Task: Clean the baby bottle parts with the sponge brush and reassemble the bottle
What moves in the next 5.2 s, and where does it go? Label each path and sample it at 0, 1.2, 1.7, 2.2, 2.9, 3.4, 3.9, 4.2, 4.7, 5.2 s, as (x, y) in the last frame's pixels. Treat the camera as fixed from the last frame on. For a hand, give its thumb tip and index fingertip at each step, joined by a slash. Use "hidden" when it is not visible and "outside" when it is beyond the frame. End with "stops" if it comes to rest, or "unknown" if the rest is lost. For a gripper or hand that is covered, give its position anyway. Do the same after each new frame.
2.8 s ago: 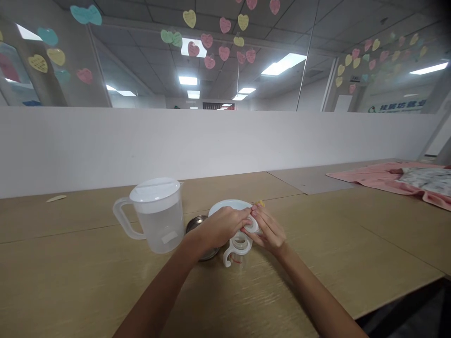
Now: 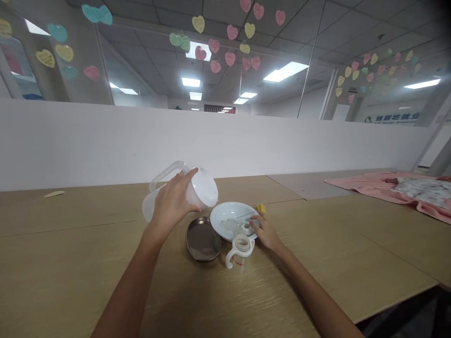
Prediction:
clear plastic pitcher with white lid: (185, 192) (207, 214) (204, 212) (178, 202) (165, 208) (161, 208) (169, 210) stops
yellow sponge brush with green handle: (261, 210) (261, 210) (261, 210) (261, 210) (261, 210) (261, 210) (261, 210) (261, 210) (268, 214) (275, 203)
left hand: (201, 207)/(197, 171) (214, 228)/(211, 180) (209, 228)/(209, 182) (180, 189)/(153, 162) (165, 188)/(143, 177) (139, 181)/(136, 186) unknown
right hand: (251, 221)/(249, 220) (251, 221)/(249, 222) (252, 221)/(249, 222) (252, 222)/(249, 223) (252, 222)/(250, 223) (252, 221)/(250, 223) (258, 216)/(256, 212) (268, 218)/(270, 219) (260, 225)/(264, 228) (270, 212)/(269, 216)

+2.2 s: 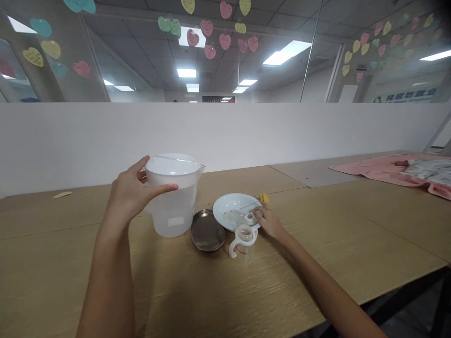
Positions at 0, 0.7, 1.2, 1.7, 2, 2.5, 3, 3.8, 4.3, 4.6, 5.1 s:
clear plastic pitcher with white lid: (173, 195) (162, 203) (159, 203) (166, 204) stops
yellow sponge brush with green handle: (264, 201) (264, 201) (264, 201) (264, 201) (264, 201) (268, 204) (275, 192) (255, 196) (253, 204) (260, 201) (258, 199)
bottle straw with weighted ball: hidden hidden hidden hidden hidden hidden (243, 215) (235, 196) (228, 188) (227, 186) (214, 195)
left hand: (177, 183)/(149, 157) (163, 183)/(142, 173) (137, 177)/(135, 182) unknown
right hand: (254, 212)/(252, 213) (254, 212)/(252, 213) (254, 212)/(252, 213) (260, 206)/(258, 202) (270, 208)/(272, 209) (263, 215)/(266, 218) (272, 201)/(271, 205) (260, 211)/(257, 207) (258, 215)/(255, 210) (259, 215)/(257, 212) (262, 211)/(261, 211)

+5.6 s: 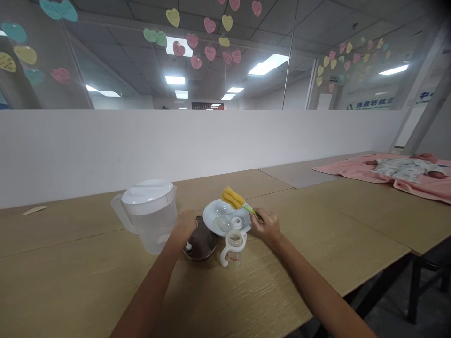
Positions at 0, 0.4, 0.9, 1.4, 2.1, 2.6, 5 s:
clear bottle cap: (222, 223) (222, 221) (222, 219) (215, 195) (221, 197) (223, 201) hidden
left hand: (193, 222)/(197, 224) (226, 220)/(226, 217) (227, 225)/(225, 218) (209, 193)/(210, 188) (212, 186)/(217, 189) (219, 190)/(222, 192) unknown

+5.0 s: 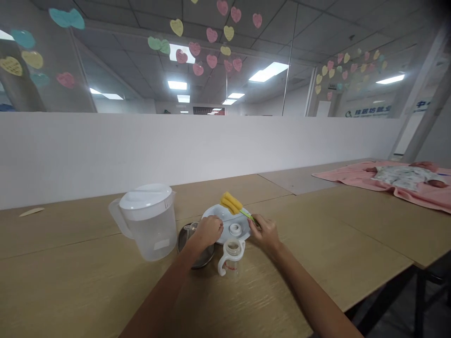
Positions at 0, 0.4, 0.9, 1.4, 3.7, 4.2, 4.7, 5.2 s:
white bottle collar ring: (235, 229) (235, 229) (235, 229) (235, 229) (236, 230) (228, 211) (221, 200) (193, 242)
yellow sponge brush with green handle: (240, 208) (239, 210) (241, 207) (241, 210) (236, 209) (249, 203) (236, 214) (244, 208)
clear silicone nipple: hidden (218, 220) (213, 211) (211, 204) hidden (200, 250) stops

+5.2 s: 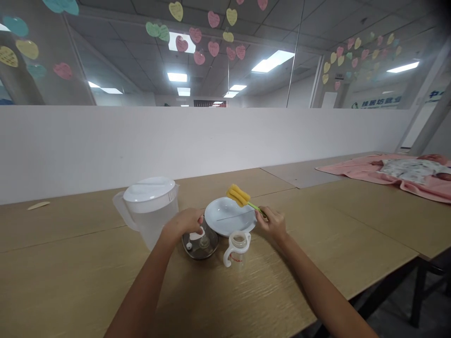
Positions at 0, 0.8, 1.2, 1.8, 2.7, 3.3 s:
baby bottle with white handles: (238, 248) (238, 248) (238, 248) (225, 212) (211, 205) (197, 202)
white bottle collar ring: (197, 234) (203, 242) stops
yellow sponge brush with green handle: (247, 201) (246, 202) (247, 201) (259, 192) (232, 210) (262, 190)
left hand: (198, 233)/(199, 227) (203, 236)/(205, 231) (252, 247)/(245, 241) (238, 224)/(238, 206) (220, 213)/(228, 203) (206, 206)/(214, 193)
right hand: (258, 212)/(257, 212) (257, 212)/(256, 212) (257, 212)/(257, 212) (267, 208)/(264, 201) (249, 214)/(238, 209) (277, 204)/(271, 199)

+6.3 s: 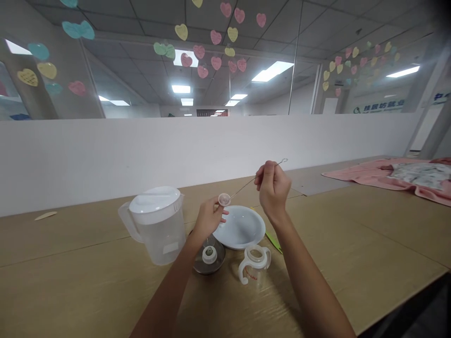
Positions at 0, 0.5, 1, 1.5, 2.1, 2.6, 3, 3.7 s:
bottle straw with weighted ball: (219, 208) (222, 209) (222, 209) (222, 207) (221, 206) (219, 201) (220, 197) (217, 204)
thin wire straw brush: (254, 178) (244, 187) (244, 185) (242, 187) (226, 192) (230, 183) (228, 189) (269, 179)
left hand: (223, 205)/(228, 203) (228, 204)/(232, 204) (229, 206)/(232, 209) (229, 201)/(233, 204) (228, 204)/(232, 205) (223, 195)/(228, 198) (227, 192)/(232, 198) (221, 198)/(225, 201)
right hand: (270, 160)/(258, 175) (251, 174)/(244, 189) (255, 173)/(248, 186) (249, 176)/(244, 191) (220, 188)/(224, 201) (228, 182)/(221, 185) (223, 185)/(215, 183) (309, 152)/(290, 164)

